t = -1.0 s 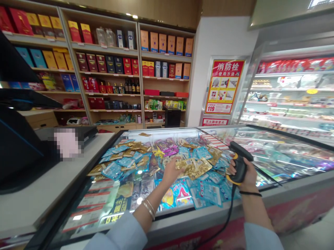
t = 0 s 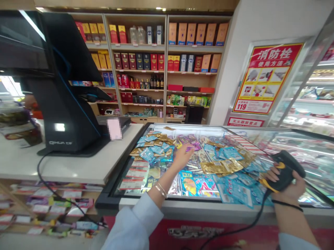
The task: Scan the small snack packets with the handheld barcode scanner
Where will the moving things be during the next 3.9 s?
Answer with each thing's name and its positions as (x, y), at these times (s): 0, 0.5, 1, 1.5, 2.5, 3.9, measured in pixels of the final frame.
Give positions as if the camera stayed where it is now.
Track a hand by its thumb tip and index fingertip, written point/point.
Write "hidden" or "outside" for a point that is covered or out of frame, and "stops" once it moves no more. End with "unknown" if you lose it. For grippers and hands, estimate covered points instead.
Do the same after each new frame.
black handheld barcode scanner: (286, 171) (229, 145) (187, 156) (189, 153) (189, 154) (188, 157)
small blue snack packet: (147, 154) (147, 154) (147, 155) (145, 143) (154, 136) (154, 138)
left hand: (193, 149)/(193, 148) (149, 139)/(150, 137) (148, 150)/(143, 152) (142, 138)/(140, 142) (154, 140)/(154, 143) (154, 142)/(153, 147)
right hand: (293, 169)/(278, 166) (231, 145)/(222, 145) (186, 152)/(184, 156) (189, 151)/(185, 155) (187, 157)/(184, 159) (187, 158)/(184, 160)

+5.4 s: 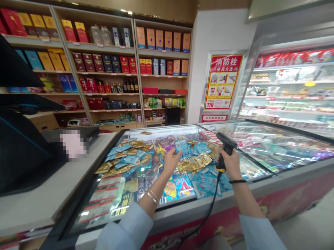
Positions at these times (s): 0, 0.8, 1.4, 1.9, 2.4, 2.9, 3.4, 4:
black handheld barcode scanner: (225, 149) (229, 154) (182, 144) (158, 159) (160, 159) (162, 159) (170, 154) (162, 161)
small blue snack packet: (182, 147) (189, 161) (187, 162) stops
gold snack packet: hidden hidden hidden (122, 165) (122, 160) (128, 156) (133, 150) (130, 147)
left hand: (182, 151)/(180, 153) (187, 159)/(187, 158) (120, 143)/(123, 141) (117, 155)/(111, 157) (125, 151)/(121, 154) (119, 154)/(118, 154) (125, 152)/(126, 150) (122, 150)/(125, 147)
right hand: (217, 148)/(221, 149) (220, 152)/(224, 153) (175, 146)/(179, 147) (154, 165)/(157, 164) (154, 164)/(154, 163) (156, 166)/(158, 166) (166, 157)/(165, 153) (158, 165)/(161, 167)

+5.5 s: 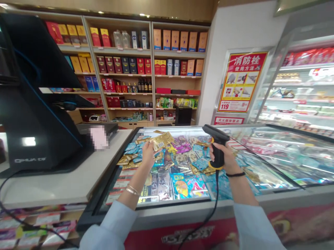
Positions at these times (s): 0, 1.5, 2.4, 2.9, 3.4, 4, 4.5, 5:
black handheld barcode scanner: (218, 144) (261, 164) (172, 156) (172, 157) (172, 159) (170, 159) (170, 162) (170, 162)
gold snack packet: (162, 141) (206, 162) stops
small blue snack packet: hidden (147, 156) (147, 156) (147, 156) (147, 157) (135, 148) (132, 146) (132, 146)
left hand: (153, 141)/(154, 140) (197, 151)/(192, 145) (139, 153)/(137, 153) (140, 156)/(138, 157) (145, 157)/(140, 161) (129, 145)/(128, 146) (125, 145)/(124, 144) (125, 145)/(125, 145)
right hand: (213, 144)/(211, 142) (256, 163)/(252, 160) (168, 156)/(170, 160) (168, 159)/(170, 161) (167, 161)/(170, 165) (165, 162)/(168, 165) (166, 165)/(167, 167) (166, 166)/(167, 166)

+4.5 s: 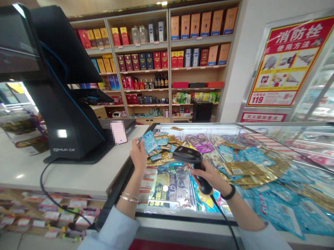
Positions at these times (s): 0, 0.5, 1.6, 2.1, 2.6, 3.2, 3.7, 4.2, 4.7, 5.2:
black handheld barcode scanner: (194, 165) (194, 165) (248, 159) outside outside outside (245, 150) (203, 156) stops
small blue snack packet: (149, 142) (150, 143) (156, 150) (216, 158) (244, 180) stops
left hand: (142, 141)/(141, 140) (142, 141)/(142, 141) (152, 146)/(149, 146) (218, 159)/(210, 148) (236, 176)/(239, 171) (217, 143)/(220, 144) (158, 135)/(159, 136) (154, 150)/(154, 148) (155, 153)/(145, 152) (157, 153)/(151, 149)
right hand: (189, 170)/(190, 171) (190, 170)/(190, 170) (243, 160)/(241, 162) outside/(331, 171) outside/(325, 186) (328, 175)/(318, 173) (235, 149)/(233, 147) (198, 156)/(200, 159) stops

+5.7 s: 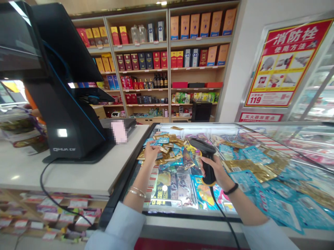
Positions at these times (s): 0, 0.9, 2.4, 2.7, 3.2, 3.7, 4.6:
black handheld barcode scanner: (206, 157) (206, 157) (200, 164) (201, 164) (202, 163) (208, 157) (317, 179)
gold snack packet: (160, 150) (160, 152) (164, 140) (165, 139) (163, 139) (171, 146) (257, 168)
left hand: (160, 146)/(156, 142) (162, 153)/(158, 149) (158, 144)/(156, 137) (159, 144)/(157, 136) (158, 144)/(155, 136) (163, 151)/(163, 143) (248, 170)/(240, 154)
right hand: (200, 157)/(201, 158) (201, 158)/(202, 160) (195, 168)/(196, 170) (195, 168)/(196, 169) (196, 167)/(197, 169) (203, 158)/(205, 161) (306, 173)/(299, 173)

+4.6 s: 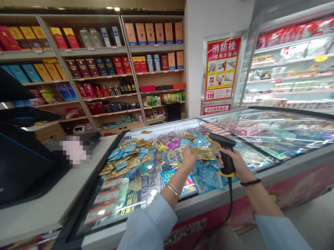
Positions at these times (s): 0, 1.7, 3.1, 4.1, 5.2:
black handheld barcode scanner: (225, 151) (175, 147) (166, 154) (165, 156) (165, 145)
gold snack packet: (201, 153) (195, 158) stops
gold snack packet: hidden (120, 171) (120, 171) (122, 167) (121, 150)
left hand: (197, 156)/(192, 144) (111, 152)/(109, 151) (120, 167)/(114, 166) (115, 161)/(116, 159) (114, 155)/(115, 151)
right hand: (219, 149)/(219, 149) (170, 148)/(174, 151) (162, 155)/(165, 157) (160, 158)/(161, 157) (161, 146)/(162, 146)

